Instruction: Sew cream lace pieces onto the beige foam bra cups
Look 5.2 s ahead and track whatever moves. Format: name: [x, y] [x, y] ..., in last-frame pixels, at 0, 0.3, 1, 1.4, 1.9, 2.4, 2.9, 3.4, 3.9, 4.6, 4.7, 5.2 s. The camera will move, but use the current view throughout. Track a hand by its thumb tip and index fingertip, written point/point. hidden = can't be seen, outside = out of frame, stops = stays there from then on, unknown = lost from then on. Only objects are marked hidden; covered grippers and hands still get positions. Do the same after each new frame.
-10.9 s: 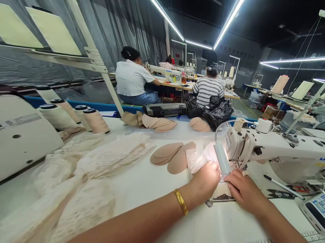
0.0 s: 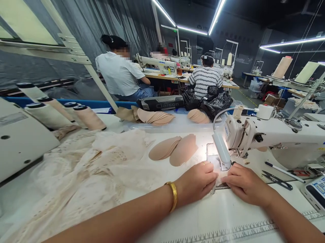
cream lace piece: [217, 179] [219, 178] [221, 176] [221, 175] [221, 175] [221, 175] [221, 175] [220, 169] [197, 186] [190, 205] stops
left hand: [214, 179]/[211, 186] [216, 176]/[214, 184] [219, 172]/[214, 179] [220, 169]/[216, 174] stops
right hand: [231, 182]/[222, 186] [231, 181]/[223, 185] [230, 175]/[223, 176] [231, 173]/[223, 171] [232, 173]/[223, 173] [233, 175]/[226, 177] [233, 173]/[225, 176] [232, 170]/[224, 169] [216, 183]/[218, 165] [223, 229]/[229, 192] [223, 229]/[229, 192] [224, 226]/[226, 195]

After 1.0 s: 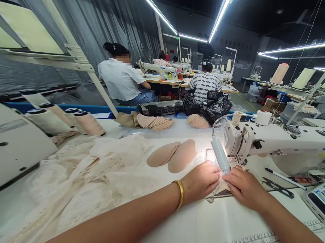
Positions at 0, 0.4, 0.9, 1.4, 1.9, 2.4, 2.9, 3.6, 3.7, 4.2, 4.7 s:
cream lace piece: [220, 184] [221, 182] [221, 182] [221, 182] [221, 182] [220, 176] [196, 194] [188, 215] [189, 213] [188, 215] [232, 239]
beige foam bra cup: hidden hidden hidden hidden hidden hidden hidden [213, 227] [213, 227] [211, 231] [224, 219]
left hand: [218, 179]/[213, 187] [220, 175]/[215, 181] stops
right hand: [230, 182]/[222, 183] [231, 179]/[223, 178] [232, 179]/[223, 179] [233, 181]/[226, 184] [233, 180]/[225, 183] [232, 177]/[224, 175] [216, 191]/[218, 172] [222, 242]/[229, 200] [222, 242]/[229, 200] [223, 239]/[226, 204] [230, 208]/[225, 212]

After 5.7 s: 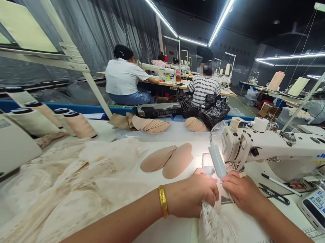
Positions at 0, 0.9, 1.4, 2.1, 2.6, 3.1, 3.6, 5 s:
cream lace piece: [217, 221] [217, 219] [219, 205] [217, 196] [221, 191] [221, 190] [215, 192] [220, 189]
beige foam bra cup: [217, 192] [218, 190] [215, 179] [212, 170] [211, 166] [211, 165] [213, 177] [214, 173]
left hand: [209, 211]/[209, 219] [210, 208]/[212, 213] [205, 191]/[208, 197] [204, 182]/[207, 189] unknown

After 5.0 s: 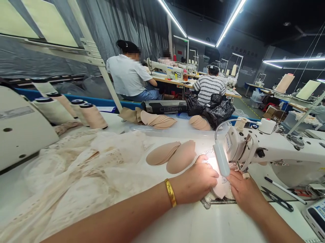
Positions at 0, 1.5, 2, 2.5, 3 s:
cream lace piece: [221, 188] [223, 188] [222, 190] [221, 186] [218, 173]
beige foam bra cup: [216, 171] [215, 166] [214, 166] [212, 162] [214, 154]
left hand: [204, 183]/[204, 190] [207, 185]/[207, 191] [215, 187]/[210, 193] unknown
right hand: [234, 183]/[222, 174] [236, 175]/[231, 173] [231, 190]/[229, 196] [230, 187]/[223, 189] [229, 182]/[222, 181]

